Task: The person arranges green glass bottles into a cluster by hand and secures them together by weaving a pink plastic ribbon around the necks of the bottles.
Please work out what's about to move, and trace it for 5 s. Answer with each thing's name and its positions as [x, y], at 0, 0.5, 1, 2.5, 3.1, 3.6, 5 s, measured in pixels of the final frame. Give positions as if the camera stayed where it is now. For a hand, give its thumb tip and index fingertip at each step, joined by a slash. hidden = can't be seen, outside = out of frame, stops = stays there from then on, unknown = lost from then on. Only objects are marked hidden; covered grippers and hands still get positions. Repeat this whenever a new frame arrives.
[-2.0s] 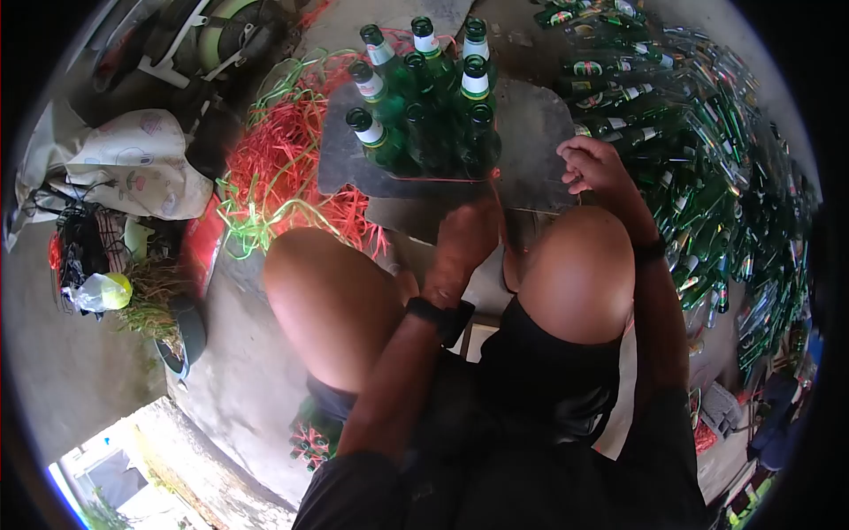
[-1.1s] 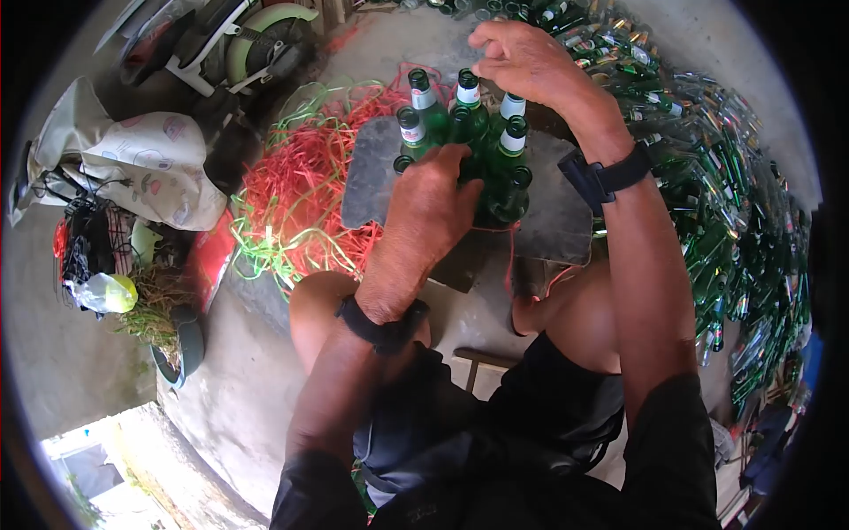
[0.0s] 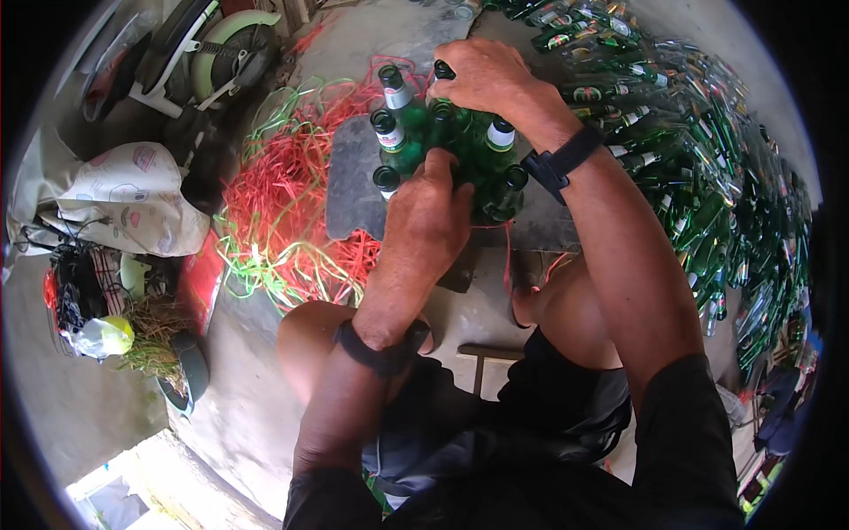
plain green glass bottle: [462, 175] [461, 180] [461, 195] [463, 214] [452, 217] stops
left hand: [465, 188]/[450, 166] [461, 194]/[453, 172] [461, 206]/[457, 185] [460, 229]/[460, 206] [463, 232]/[455, 197] [462, 229]/[456, 195] [456, 230]/[451, 197]
right hand: [439, 85]/[447, 65] [441, 81]/[454, 63] [439, 78]/[449, 57] [446, 75]/[453, 52] [446, 74]/[458, 54] [447, 71]/[457, 51] [452, 129]/[449, 118]

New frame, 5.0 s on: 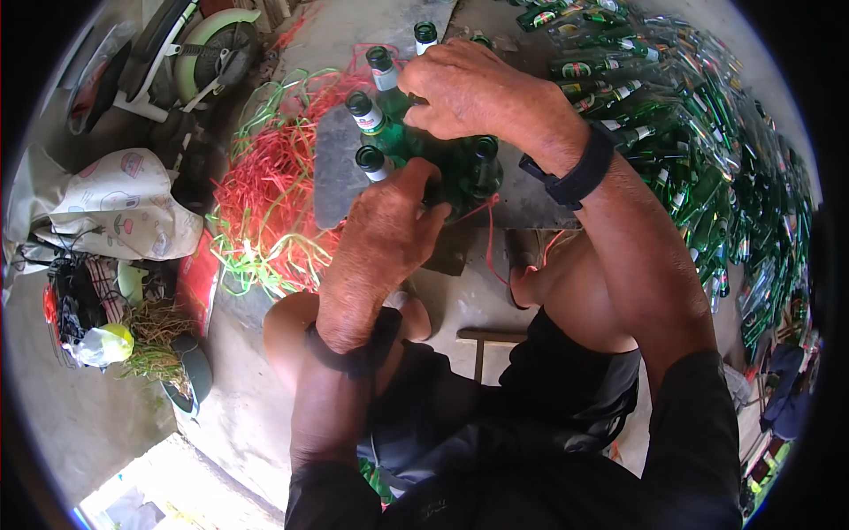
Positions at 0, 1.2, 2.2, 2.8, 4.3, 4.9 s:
green beer bottle with large label: hidden hidden hidden hidden [691, 166] outside
left hand: [440, 210]/[433, 176] [455, 184]/[435, 153] [465, 153]/[444, 101] [456, 156]/[451, 104] [447, 168]/[445, 107] [443, 169]/[443, 109]
right hand: [430, 107]/[427, 96] [434, 129]/[428, 115] outside [653, 236]/[666, 230] [745, 171]/[742, 177] outside

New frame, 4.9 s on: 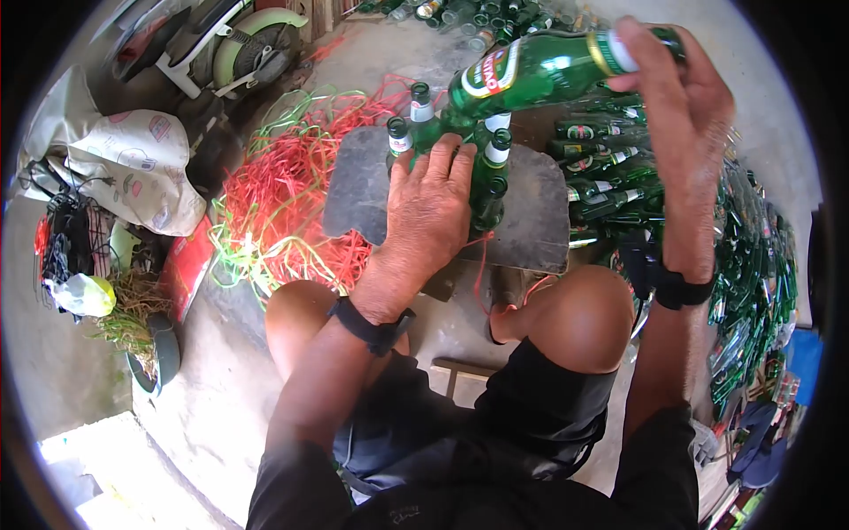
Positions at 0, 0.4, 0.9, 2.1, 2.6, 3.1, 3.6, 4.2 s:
green beer bottle with large label: [550, 70] [483, 92] [473, 106] [459, 119] [458, 116] [457, 120] [458, 125] [460, 134]
right hand: [633, 33]/[627, 29] [505, 47]/[521, 58] [472, 68]/[502, 73] [449, 118]/[471, 106] [447, 123]/[463, 99] [446, 126]/[464, 108] [445, 112]/[465, 105] [486, 100]/[497, 95]

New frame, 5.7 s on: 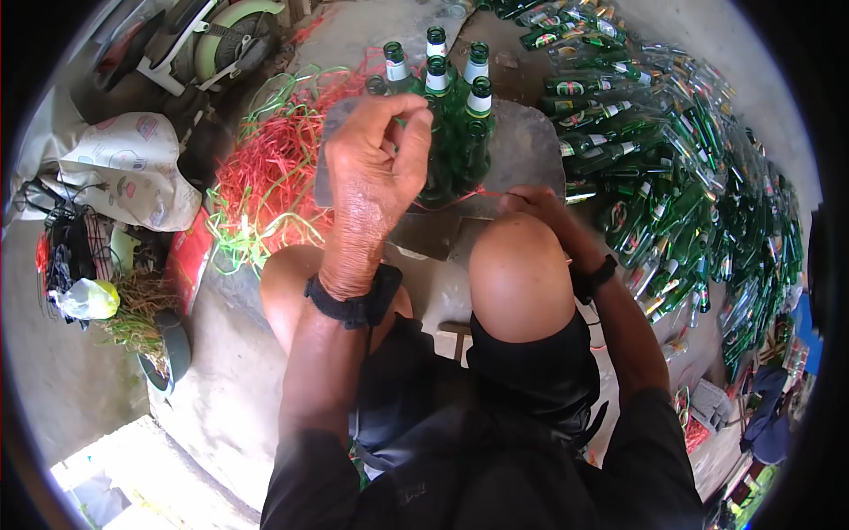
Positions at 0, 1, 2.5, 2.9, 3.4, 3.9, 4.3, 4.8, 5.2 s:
pink plastic ribbon: [488, 193] [494, 165] [470, 120] [488, 108] [490, 141] [487, 149] [485, 160] [458, 142] [503, 182]
left hand: [423, 116]/[419, 106] [470, 164]/[456, 124] [482, 151]/[465, 129] [483, 153]/[465, 130] [479, 150]/[459, 127] [479, 152]/[459, 130] [470, 175]/[455, 130] [479, 187]/[485, 148] [487, 184]/[489, 167]
right hand: [507, 200]/[513, 212] [514, 142]/[526, 157] [473, 103]/[494, 104] [492, 108]/[515, 113] [502, 142]/[508, 146] [505, 167]/[502, 163] [507, 179]/[514, 177] [502, 193]/[518, 189] [525, 192]/[542, 193]

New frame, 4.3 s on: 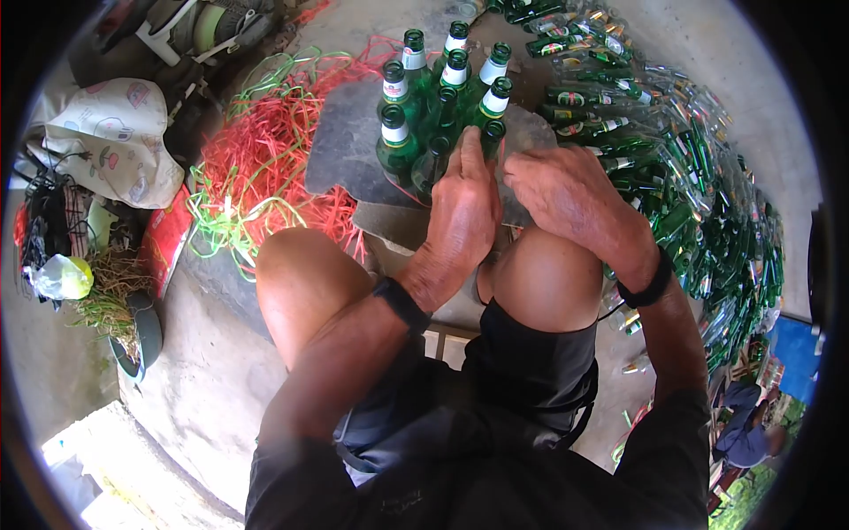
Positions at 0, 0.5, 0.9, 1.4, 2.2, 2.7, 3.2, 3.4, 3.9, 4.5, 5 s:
pink plastic ribbon: [501, 162] [480, 139] [523, 186] [577, 158] [626, 189] [662, 203] [605, 148] [575, 125] [584, 102] [534, 106] [474, 131]
left hand: [481, 174]/[474, 127] [494, 188]/[508, 149] [504, 186]/[507, 169] [485, 170]/[492, 170] stops
right hand: [521, 182]/[529, 182] [517, 197]/[534, 195] [544, 199]/[561, 201] [658, 169]/[669, 184] [730, 243]/[741, 253] [780, 284]/[781, 282] unknown

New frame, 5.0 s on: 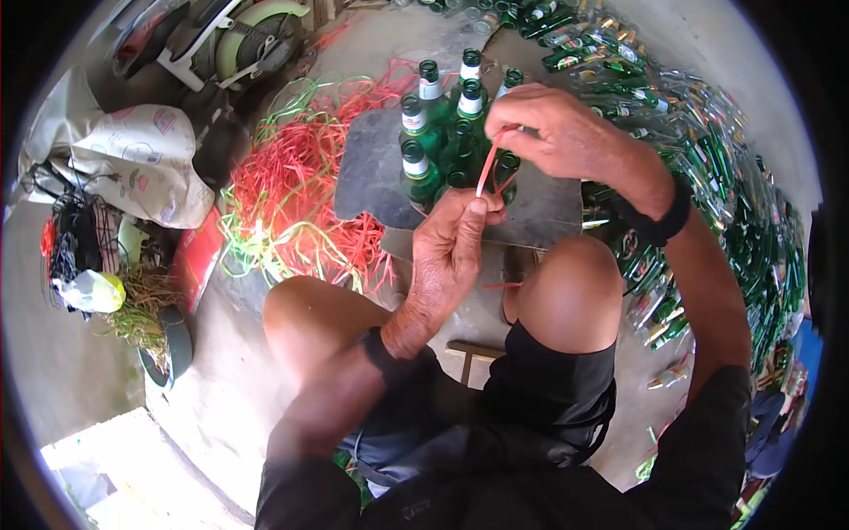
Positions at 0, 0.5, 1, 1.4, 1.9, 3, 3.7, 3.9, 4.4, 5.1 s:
pink plastic ribbon: [488, 166] [469, 120] [460, 132] [435, 133] [424, 125] [383, 128] [403, 123] [403, 124] [404, 118] [405, 112]
left hand: [481, 202]/[496, 202] [458, 197]/[479, 203] [441, 199]/[461, 203] [428, 194]/[444, 201] [428, 189]/[443, 192] [426, 186]/[444, 188] stops
right hand: [504, 137]/[508, 135] [501, 75]/[520, 76] [498, 72]/[511, 79] [455, 68]/[466, 74] [425, 62]/[432, 63] [350, 68]/[361, 69] [411, 69]/[422, 66] [414, 64]/[424, 63] [429, 55]/[441, 53] [455, 51]/[468, 59]

